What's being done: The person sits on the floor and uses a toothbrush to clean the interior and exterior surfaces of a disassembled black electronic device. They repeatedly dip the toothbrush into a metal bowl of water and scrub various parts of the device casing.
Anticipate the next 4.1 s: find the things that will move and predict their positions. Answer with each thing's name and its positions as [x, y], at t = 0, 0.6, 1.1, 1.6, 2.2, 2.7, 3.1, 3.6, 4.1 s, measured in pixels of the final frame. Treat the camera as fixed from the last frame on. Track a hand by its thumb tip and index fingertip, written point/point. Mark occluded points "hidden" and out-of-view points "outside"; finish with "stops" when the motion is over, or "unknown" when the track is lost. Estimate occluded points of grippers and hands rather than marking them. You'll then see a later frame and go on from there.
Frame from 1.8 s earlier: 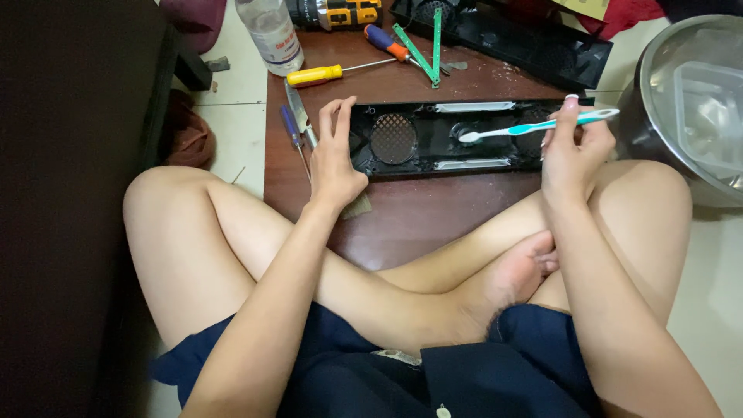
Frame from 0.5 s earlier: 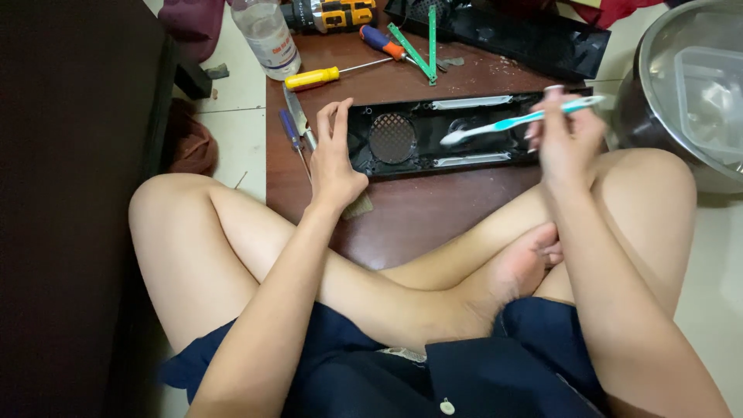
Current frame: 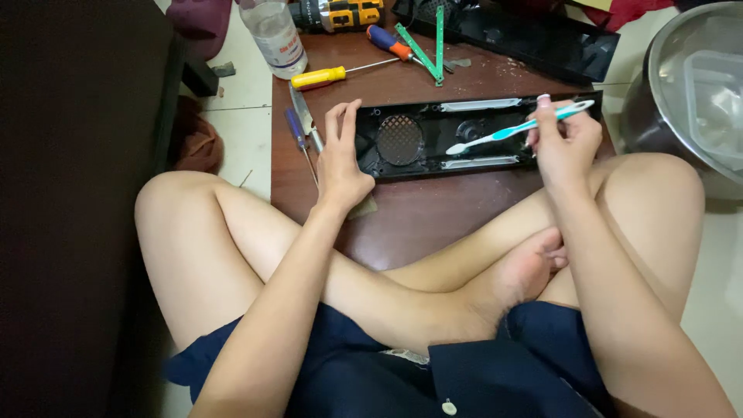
white and teal toothbrush: [520, 127] [537, 123] [555, 127] [567, 119] [541, 122] [529, 123] [543, 123] [534, 122] [565, 114]
right hand: [551, 99]/[542, 118] [562, 98]/[557, 112] [592, 88]/[574, 112] [609, 90]/[580, 113] [557, 94]/[540, 116] [554, 95]/[538, 118] [555, 96]/[539, 117] [552, 96]/[540, 116] [578, 90]/[572, 108]

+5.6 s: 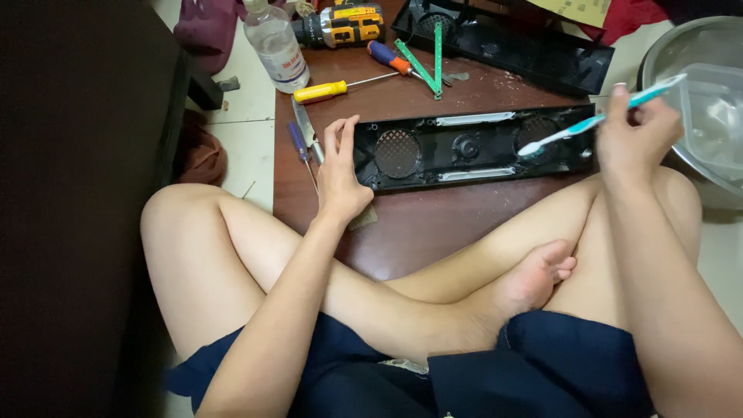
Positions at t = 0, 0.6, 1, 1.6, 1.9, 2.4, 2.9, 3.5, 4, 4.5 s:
white and teal toothbrush: [601, 117] [588, 125] [598, 123] [583, 126] [581, 126] [579, 126] [580, 124] [572, 127] stops
right hand: [624, 97]/[618, 118] [608, 99]/[603, 115] [613, 95]/[608, 113] [599, 98]/[593, 114] [593, 99]/[589, 119] [588, 99]/[584, 119] [593, 94]/[587, 115] [580, 99]/[574, 117] stops

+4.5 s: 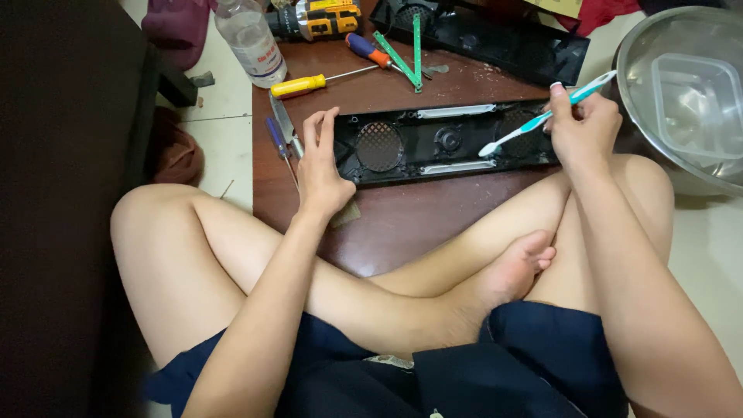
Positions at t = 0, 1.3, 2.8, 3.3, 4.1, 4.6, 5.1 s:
white and teal toothbrush: [548, 114] [528, 112] [411, 174] [414, 168] [412, 171] [420, 166] [422, 171]
left hand: [342, 179]/[337, 107] [343, 179]/[337, 108] [367, 193]/[346, 127] stops
right hand: [554, 87]/[550, 104] [532, 90]/[523, 106] [417, 180]/[411, 167] [419, 178]/[416, 160] [418, 180]/[414, 164] [431, 171]/[430, 164] [435, 177]/[434, 167]

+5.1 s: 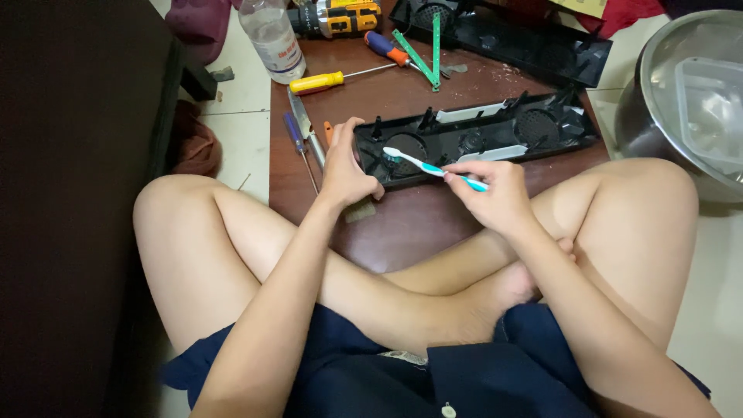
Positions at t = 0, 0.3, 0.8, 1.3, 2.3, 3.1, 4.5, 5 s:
white and teal toothbrush: [438, 171] [437, 172] [436, 164] [438, 165] [447, 168] [447, 171] [455, 174] [459, 174]
right hand: [451, 177]/[450, 167] [450, 180]/[447, 170] [442, 174]/[442, 163] [438, 169]/[440, 165] [452, 151]/[443, 170] [451, 149]/[444, 176] [442, 159]/[454, 173] [461, 147]/[457, 165]

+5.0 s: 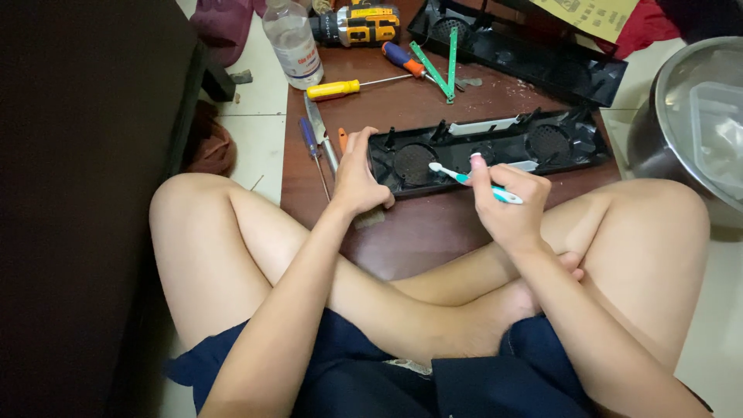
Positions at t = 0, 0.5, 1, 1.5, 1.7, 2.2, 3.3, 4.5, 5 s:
white and teal toothbrush: [475, 183] [471, 184] [469, 189] [466, 185] [461, 182] [465, 183] [473, 181] [458, 171] [457, 177]
right hand: [478, 156]/[473, 174] [471, 161]/[475, 182] [462, 168]/[471, 188] [458, 170]/[469, 184] [449, 177]/[458, 181] [453, 173]/[462, 180] [464, 167]/[472, 176] [455, 174]/[459, 166] [452, 179]/[454, 175]

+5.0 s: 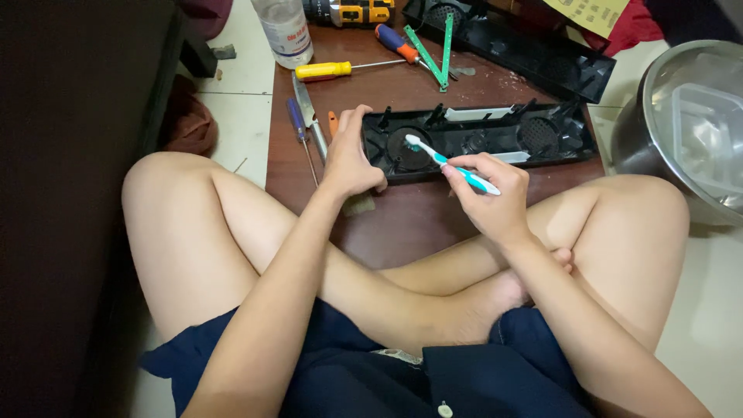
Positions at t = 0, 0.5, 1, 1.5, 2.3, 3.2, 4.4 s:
white and teal toothbrush: [453, 166] [454, 164] [454, 162] [451, 163] [456, 169] [460, 165] [731, 139]
right hand: [448, 167]/[451, 164] [449, 166]/[453, 161] [451, 164]/[456, 158] [449, 169]/[451, 159] [457, 169]/[460, 167] [460, 166]/[459, 160] outside/[734, 130]

